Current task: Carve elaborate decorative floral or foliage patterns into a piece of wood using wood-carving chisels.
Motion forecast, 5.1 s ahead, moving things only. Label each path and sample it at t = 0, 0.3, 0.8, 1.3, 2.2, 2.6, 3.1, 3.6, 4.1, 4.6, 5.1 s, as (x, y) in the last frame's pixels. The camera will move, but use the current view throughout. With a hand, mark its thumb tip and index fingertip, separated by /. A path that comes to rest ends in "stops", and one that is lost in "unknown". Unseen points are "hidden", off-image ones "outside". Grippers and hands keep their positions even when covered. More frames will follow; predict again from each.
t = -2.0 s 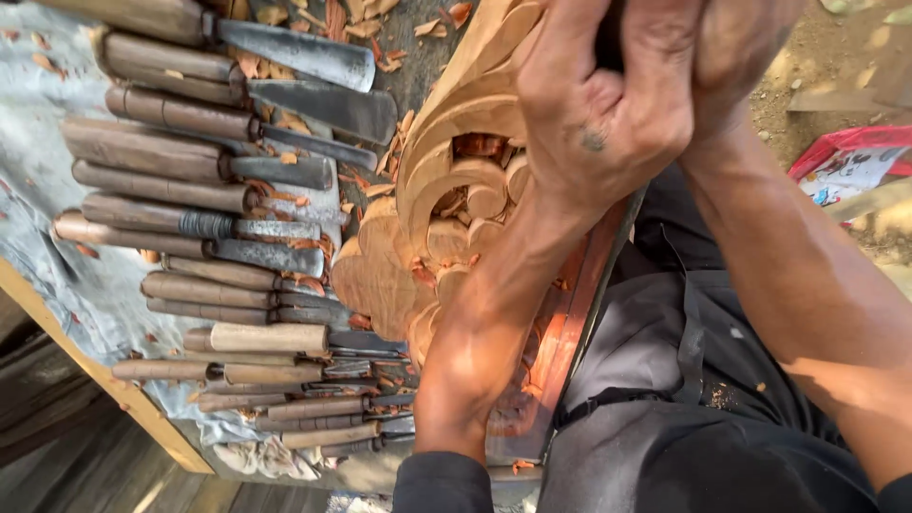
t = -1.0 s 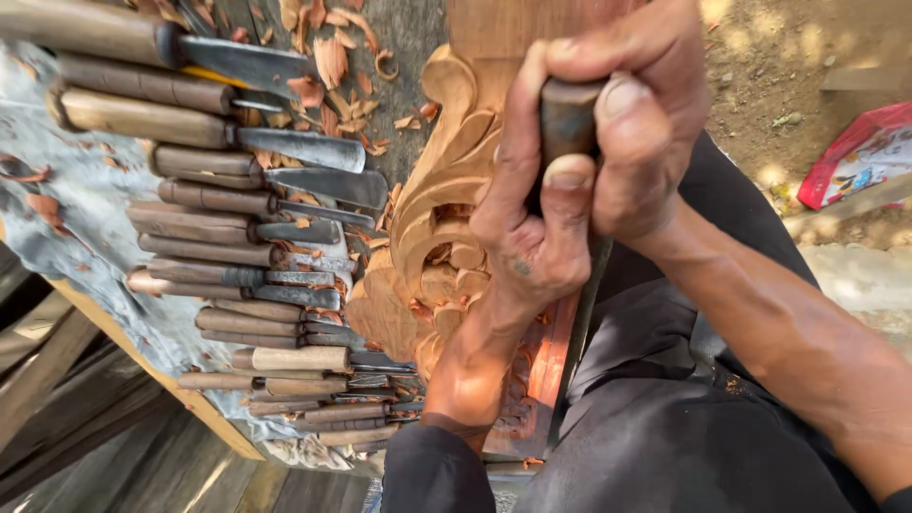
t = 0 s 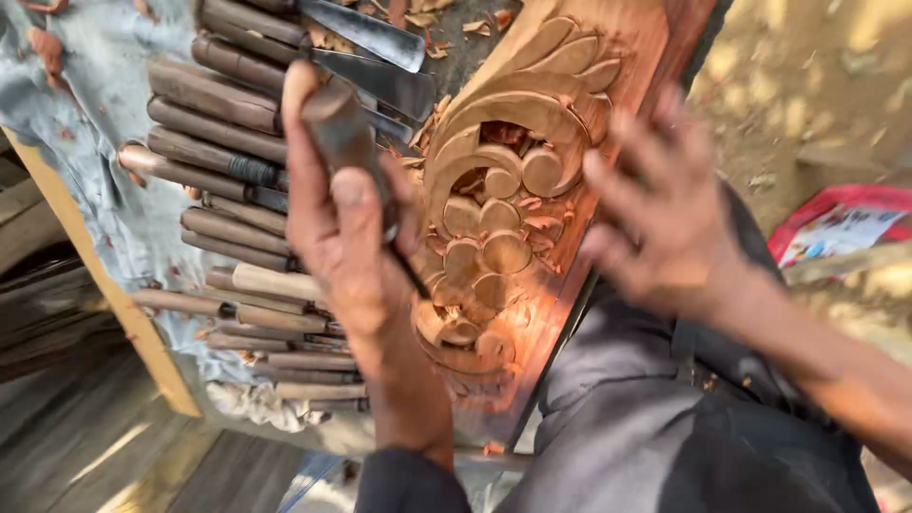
dark-handled gouge with metal ferrule: (363, 185) (359, 323) (486, 463) (511, 331) (508, 320) (503, 316) (519, 311) (513, 317) (413, 344) (425, 379) (429, 400)
left hand: (356, 187)/(312, 102) (353, 323)/(307, 253) (506, 480)/(459, 463) (492, 366)/(486, 362) (509, 351)/(496, 345) (504, 357)/(493, 347) (516, 347)/(504, 342) (512, 342)/(498, 339) (417, 372)/(403, 363) (435, 409)/(417, 398) (444, 424)/(424, 415)
right hand: (599, 253)/(594, 186) (594, 351)/(579, 325) (501, 464)/(494, 397) (509, 377)/(524, 327) (491, 358)/(518, 322) (494, 360)/(524, 324) (497, 336)/(531, 319) (495, 341)/(531, 314) (545, 402)/(519, 356) (584, 279)/(586, 215) (634, 190)/(604, 142)

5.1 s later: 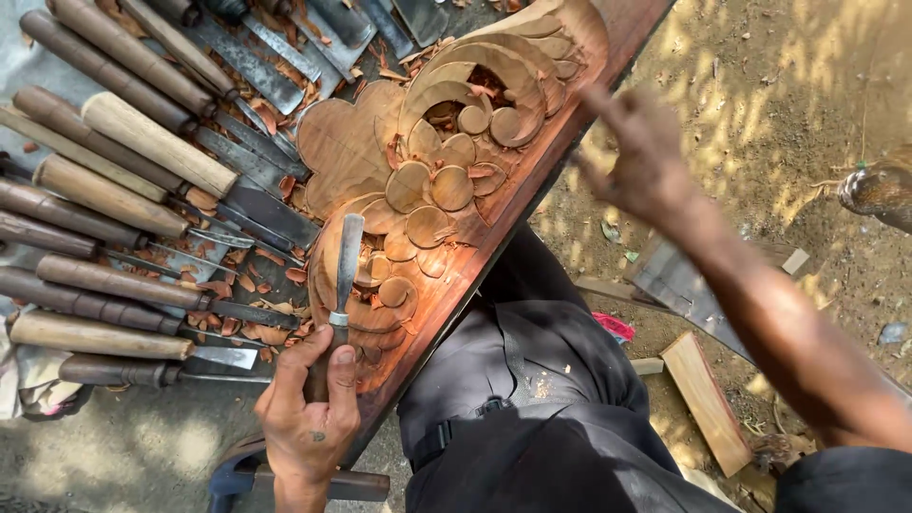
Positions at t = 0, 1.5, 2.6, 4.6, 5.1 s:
dark-handled gouge with metal ferrule: (338, 316) (360, 168) (818, 130) outside outside
left hand: (348, 349)/(325, 336) (405, 197)/(361, 185) (829, 122)/(819, 116) outside outside
right hand: (573, 164)/(575, 107) (649, 79)/(612, 38) outside unknown

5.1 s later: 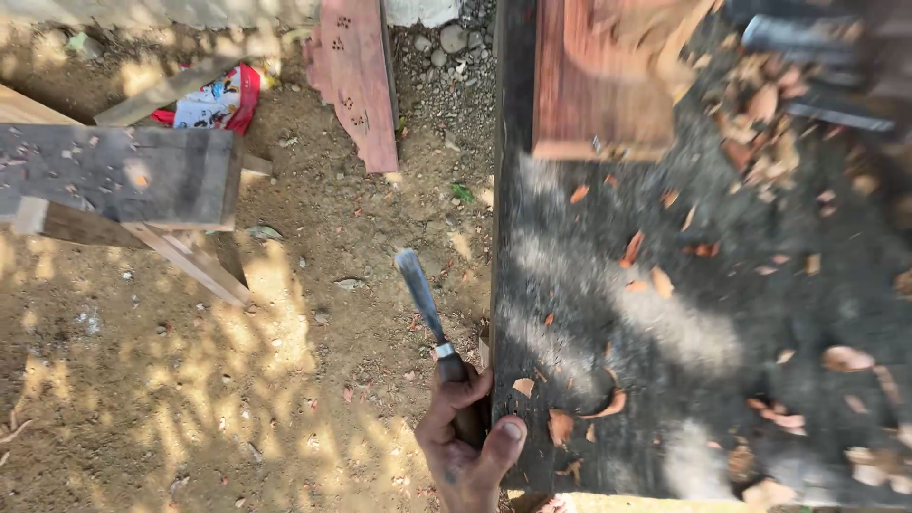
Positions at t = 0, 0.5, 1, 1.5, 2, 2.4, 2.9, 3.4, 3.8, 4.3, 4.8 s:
dark-handled gouge with metal ferrule: (443, 346) (449, 368) (647, 35) outside outside outside outside outside outside outside outside
left hand: (510, 419)/(491, 385) (502, 428)/(489, 399) (697, 76)/(646, 53) outside outside outside outside outside outside outside outside

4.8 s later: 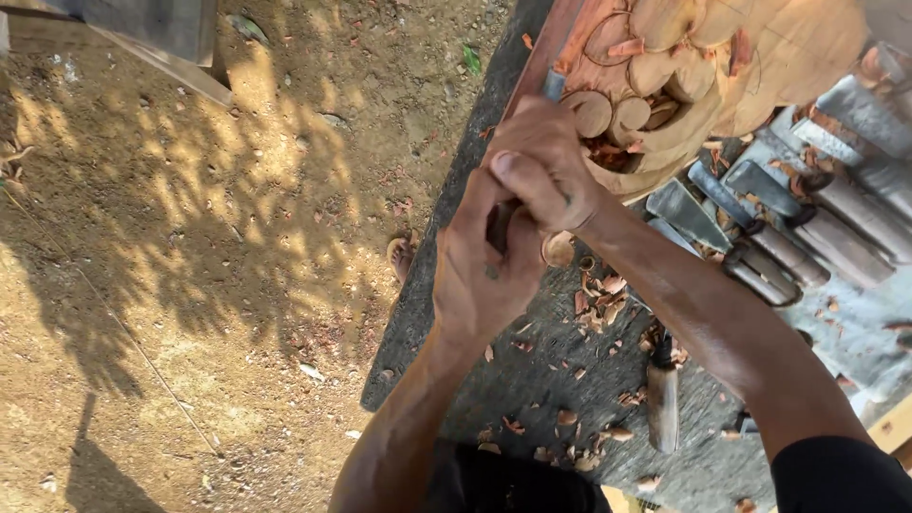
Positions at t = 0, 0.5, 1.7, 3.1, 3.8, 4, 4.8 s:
dark-handled gouge with metal ferrule: (519, 171) (520, 172) (469, 310) (522, 438) (378, 445) (409, 452) (315, 299)
left hand: (518, 219)/(518, 196) (524, 216)/(520, 199) (477, 334)/(470, 336) (444, 371)/(446, 359) (441, 264)/(475, 224) (458, 227)/(505, 176) (275, 27)/(283, 15)
right hand: (500, 173)/(518, 189) (504, 174)/(519, 187) (456, 349)/(472, 310) (502, 426)/(514, 429) (383, 431)/(384, 448) (419, 441)/(417, 447) (341, 287)/(322, 303)

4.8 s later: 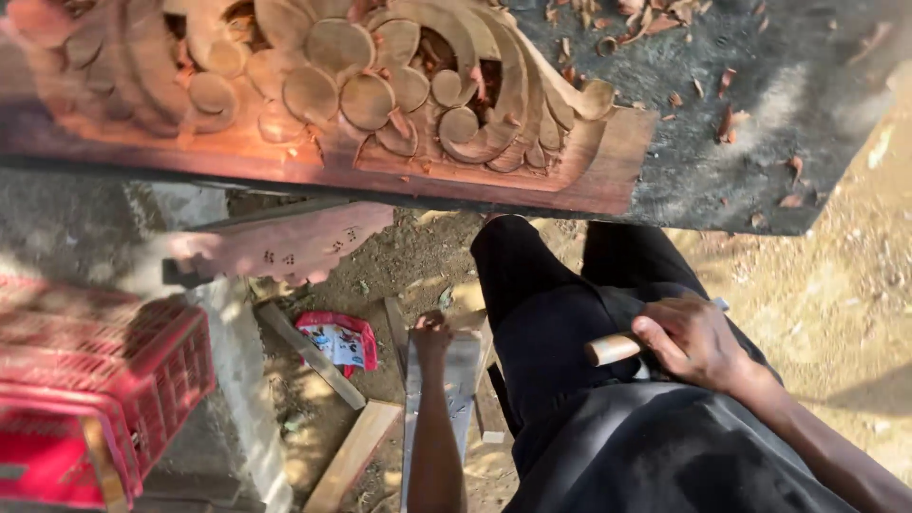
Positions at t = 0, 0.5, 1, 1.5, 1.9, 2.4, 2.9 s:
dark-handled gouge with metal ferrule: (653, 331) (653, 315) (707, 225) (789, 14) (792, 65) outside outside
left hand: (451, 314)/(442, 310) (420, 277)/(420, 272) (459, 323)/(460, 319) (498, 330)/(505, 325) (395, 259)/(395, 254) (335, 232)/(339, 228) (349, 229)/(353, 232)
right hand: (639, 321)/(656, 328) (650, 308)/(666, 318) (765, 239)/(758, 238) (907, 23)/(863, 13) (814, 68)/(801, 56) outside outside

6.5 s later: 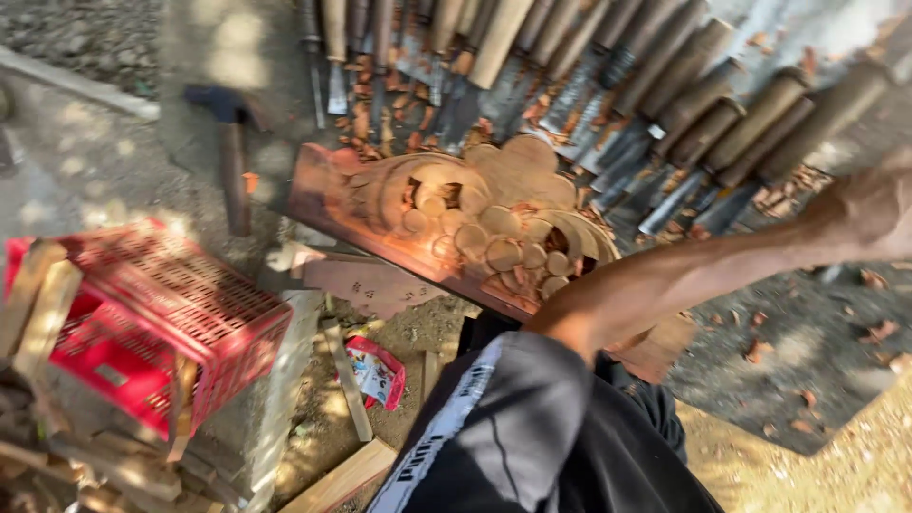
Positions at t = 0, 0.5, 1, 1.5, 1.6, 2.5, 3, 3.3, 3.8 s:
chisel with thick brown handle: hidden (398, 34) (386, 64) (386, 64) (386, 64) (386, 64) hidden hidden hidden
flat chisel with long dark handle: (470, 31) (470, 31) (470, 31) (470, 31) (470, 31) (551, 203) (569, 478) (559, 450) (549, 426)
left hand: (907, 199)/outside (397, 53)/outside (435, 121)/(431, 115) (497, 106)/(493, 101) (525, 106)/(523, 101) (540, 273)/(526, 259) (497, 512)/(507, 471) (545, 490)/(539, 448) (527, 460)/(535, 426)

